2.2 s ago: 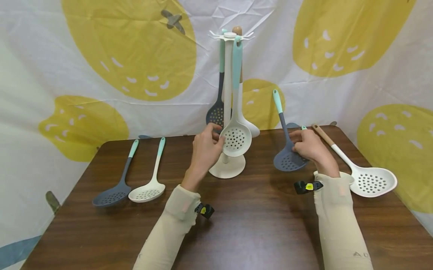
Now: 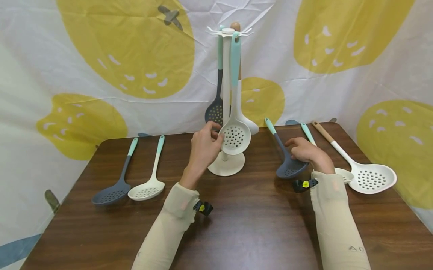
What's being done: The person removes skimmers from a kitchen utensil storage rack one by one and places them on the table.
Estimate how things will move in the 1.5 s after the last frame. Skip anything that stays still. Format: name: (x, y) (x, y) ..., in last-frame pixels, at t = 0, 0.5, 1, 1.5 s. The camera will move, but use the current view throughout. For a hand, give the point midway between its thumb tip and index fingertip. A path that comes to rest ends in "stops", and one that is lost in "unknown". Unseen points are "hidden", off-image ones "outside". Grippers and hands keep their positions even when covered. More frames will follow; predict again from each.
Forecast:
dark gray skimmer with mint handle: (282, 148) (283, 149) (285, 151) (293, 152)

